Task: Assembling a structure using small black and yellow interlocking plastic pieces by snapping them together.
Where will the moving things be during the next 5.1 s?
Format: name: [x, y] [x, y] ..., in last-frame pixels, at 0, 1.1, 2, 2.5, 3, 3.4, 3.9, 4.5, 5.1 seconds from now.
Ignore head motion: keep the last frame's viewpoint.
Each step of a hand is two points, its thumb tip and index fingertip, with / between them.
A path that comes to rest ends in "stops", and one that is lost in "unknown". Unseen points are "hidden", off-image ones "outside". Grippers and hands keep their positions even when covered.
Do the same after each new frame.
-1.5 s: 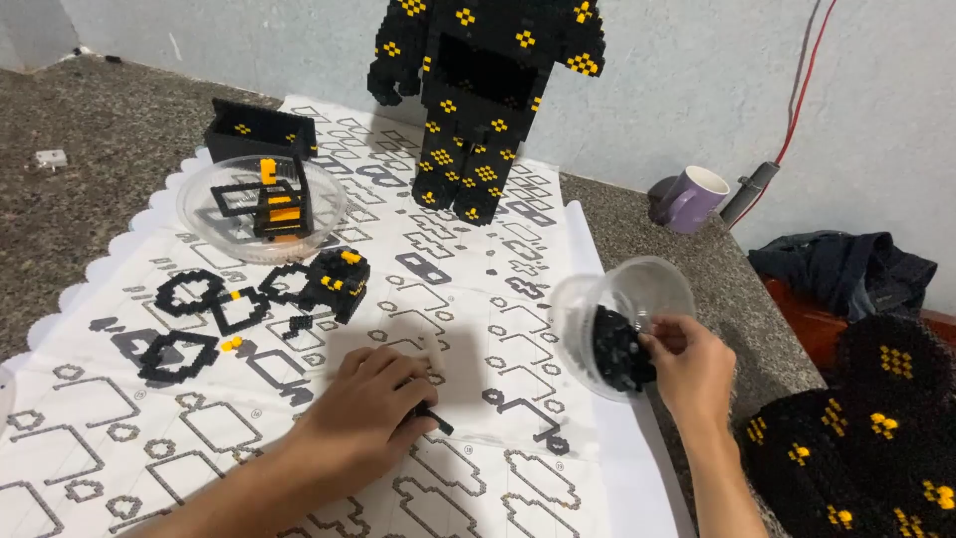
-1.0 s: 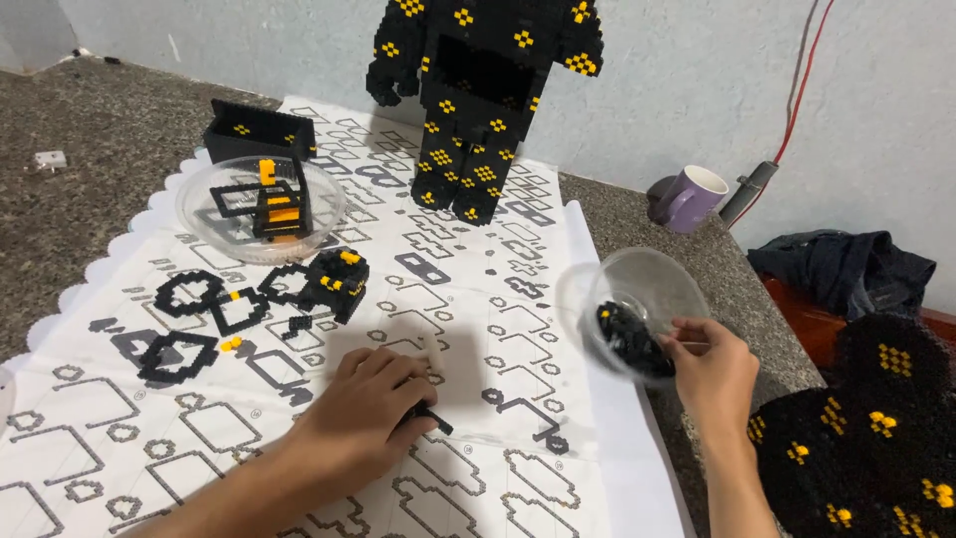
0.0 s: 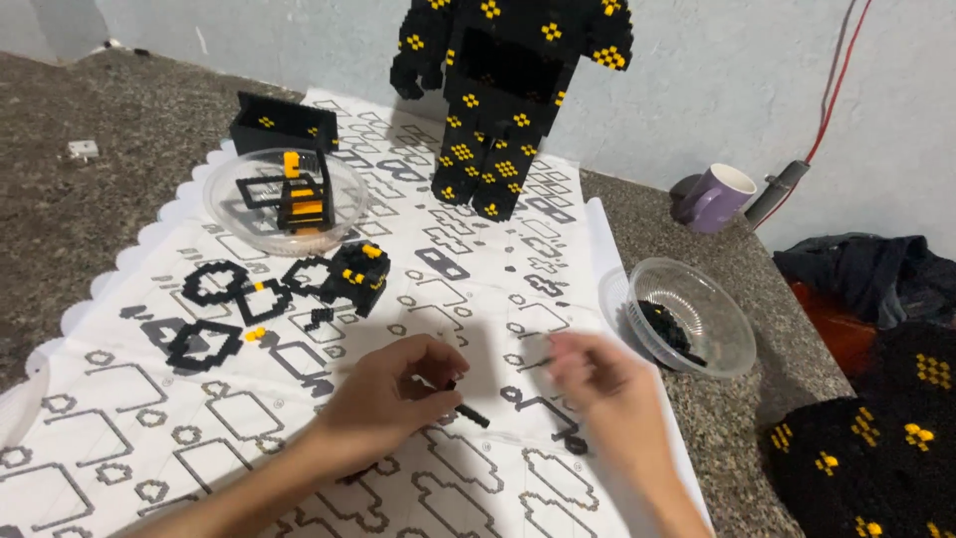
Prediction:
small black brick strip assembly: [469, 414] [469, 414] [461, 397] [462, 379] stops
left hand: [456, 398]/[459, 376] [429, 344]/[434, 331] [428, 357]/[446, 350] [436, 367]/[451, 356] [445, 374]/[461, 366] [449, 375]/[467, 364] [445, 374]/[468, 367] [445, 374]/[469, 370] [447, 378]/[467, 377]
right hand: [554, 358]/[546, 347] [475, 394]/[470, 383] [457, 405]/[447, 383] [465, 394]/[464, 376] [459, 396]/[454, 365] [465, 395]/[467, 356] [464, 397]/[462, 359] stops

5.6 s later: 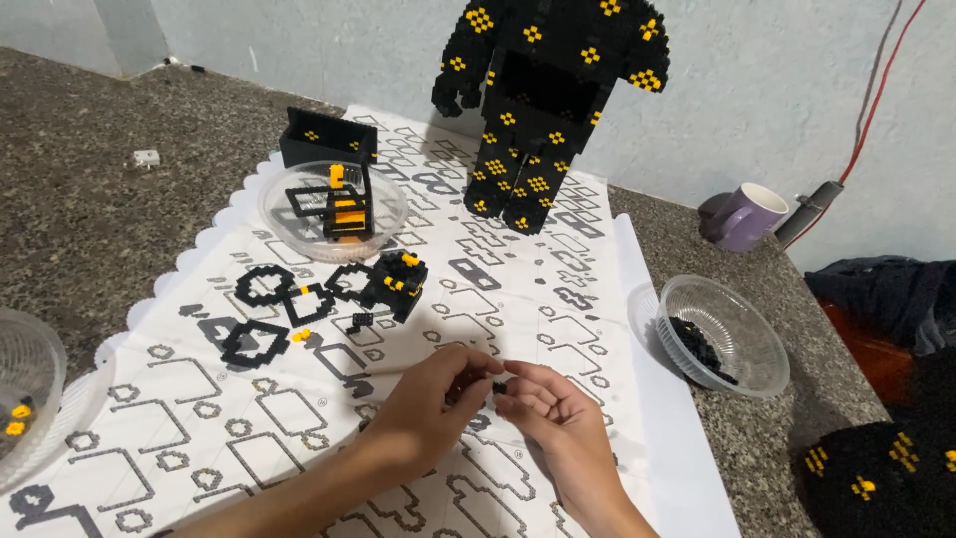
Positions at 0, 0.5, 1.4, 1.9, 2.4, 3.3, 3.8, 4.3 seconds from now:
left hand: [485, 381]/[500, 371] [485, 384]/[499, 372] [484, 402]/[505, 391] [488, 405]/[501, 394] [450, 366]/[449, 365] [448, 346]/[456, 346] [454, 345]/[466, 353] [449, 354]/[462, 352]
right hand: [497, 407]/[501, 365] [497, 407]/[498, 367] [500, 405]/[493, 371] [503, 404]/[495, 371] [511, 393]/[507, 369] [515, 402]/[519, 349] [510, 401]/[511, 369] [514, 398]/[513, 369]

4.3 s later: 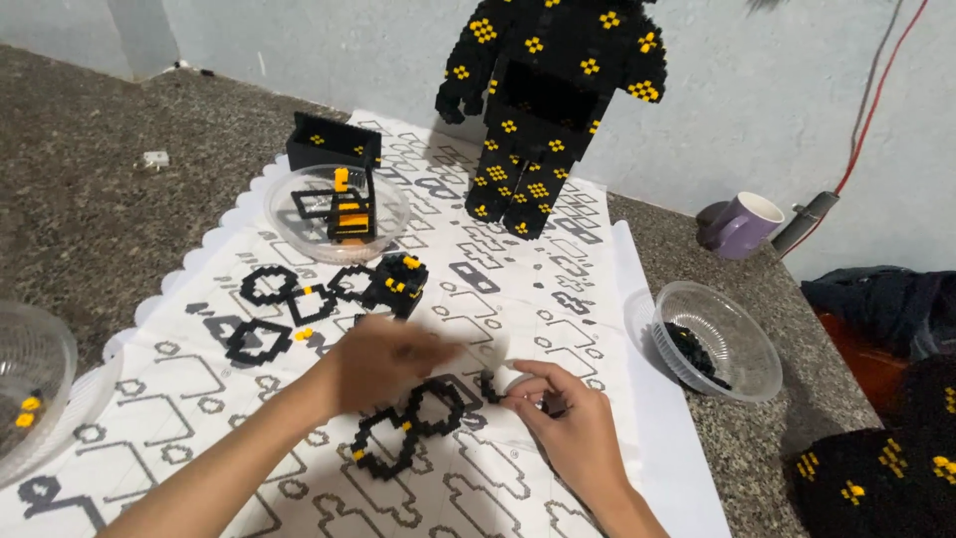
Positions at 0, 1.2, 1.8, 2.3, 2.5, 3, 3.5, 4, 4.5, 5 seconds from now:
left hand: [449, 356]/[461, 355] [441, 357]/[458, 355] [455, 354]/[466, 343] [442, 362]/[452, 364] [452, 366]/[458, 372] [463, 373]/[462, 379] [452, 362]/[468, 362] [431, 362]/[451, 359] [441, 364]/[455, 359] [438, 333]/[448, 327]

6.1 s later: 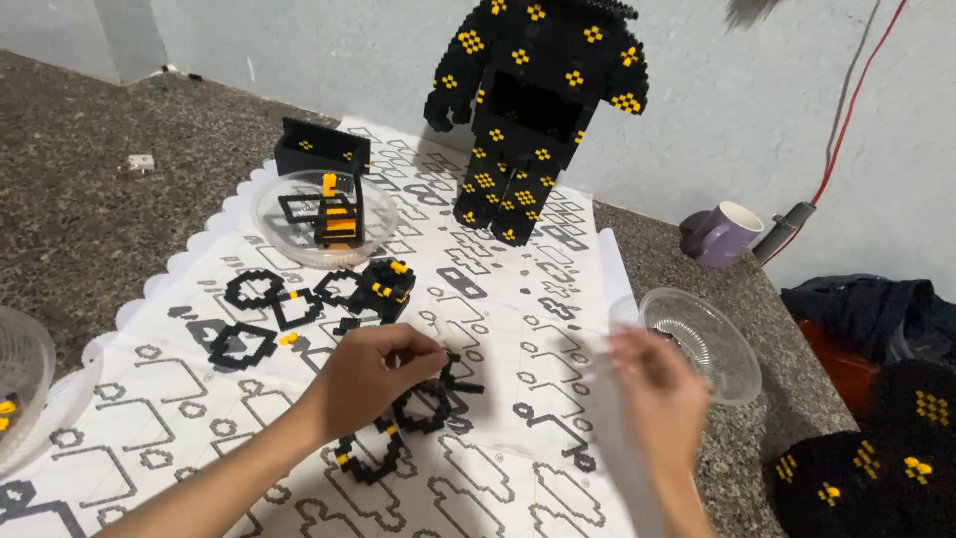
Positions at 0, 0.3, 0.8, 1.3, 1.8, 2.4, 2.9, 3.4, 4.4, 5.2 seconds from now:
clear plastic bowl of black pieces: [702, 345] [699, 345] [675, 340] [670, 342] stops
right hand: [595, 371]/[611, 327] [633, 364]/[671, 347] [614, 386]/[644, 337] [614, 379]/[628, 343] [638, 371]/[643, 339] [633, 358]/[633, 339] [607, 377]/[601, 328] [630, 374]/[617, 330] [636, 384]/[635, 339] [656, 363]/[646, 340]

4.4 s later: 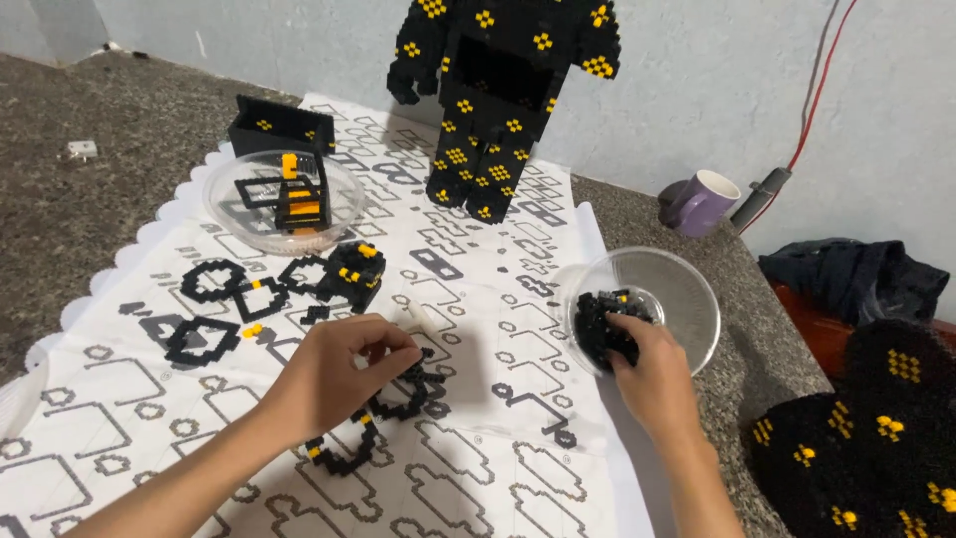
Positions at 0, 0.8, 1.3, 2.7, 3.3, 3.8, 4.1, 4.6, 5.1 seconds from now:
right hand: [614, 358]/[613, 313] [634, 336]/[624, 313] [623, 351]/[610, 310] [643, 319]/[642, 305] [609, 341]/[632, 298] [609, 345]/[633, 301] [607, 342]/[640, 297] [607, 335]/[648, 295] [592, 396]/[598, 394]

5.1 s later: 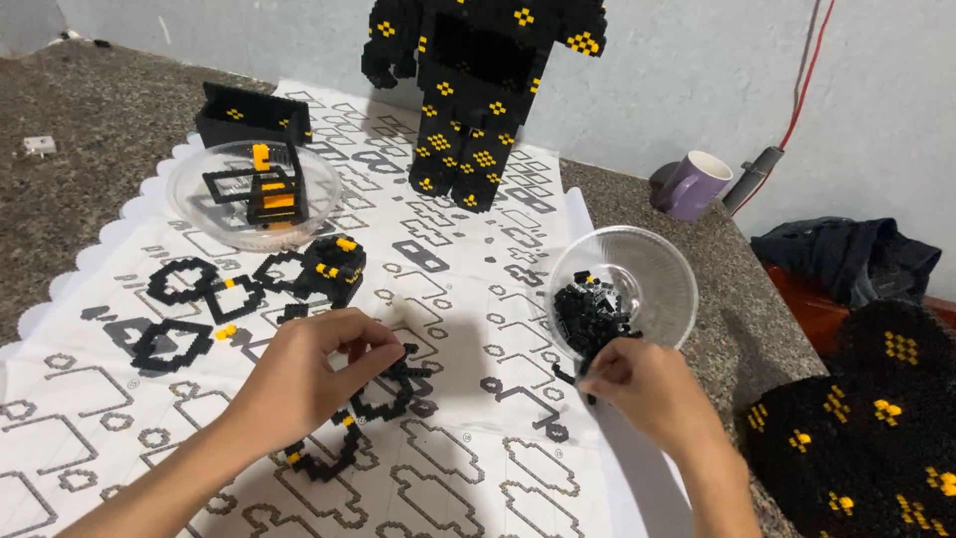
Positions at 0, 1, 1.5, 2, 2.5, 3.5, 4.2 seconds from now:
clear plastic bowl of black pieces: [621, 297] [621, 297] [621, 297] [621, 297] [622, 298] [623, 301] [535, 414]
long black brick: [563, 374] [546, 369] [540, 365] [534, 359] hidden hidden hidden
left hand: [395, 353]/[395, 356] [397, 352]/[397, 360] [397, 352]/[398, 359] [396, 352]/[395, 361] [397, 352]/[398, 359] [395, 359]/[396, 362] [458, 390]/[477, 369]
right hand: [580, 388]/[587, 386] [561, 380]/[540, 360] [539, 375]/[540, 357] [533, 377]/[527, 354] [673, 299]/[666, 277] [642, 303]/[641, 289] [564, 335]/[547, 334]

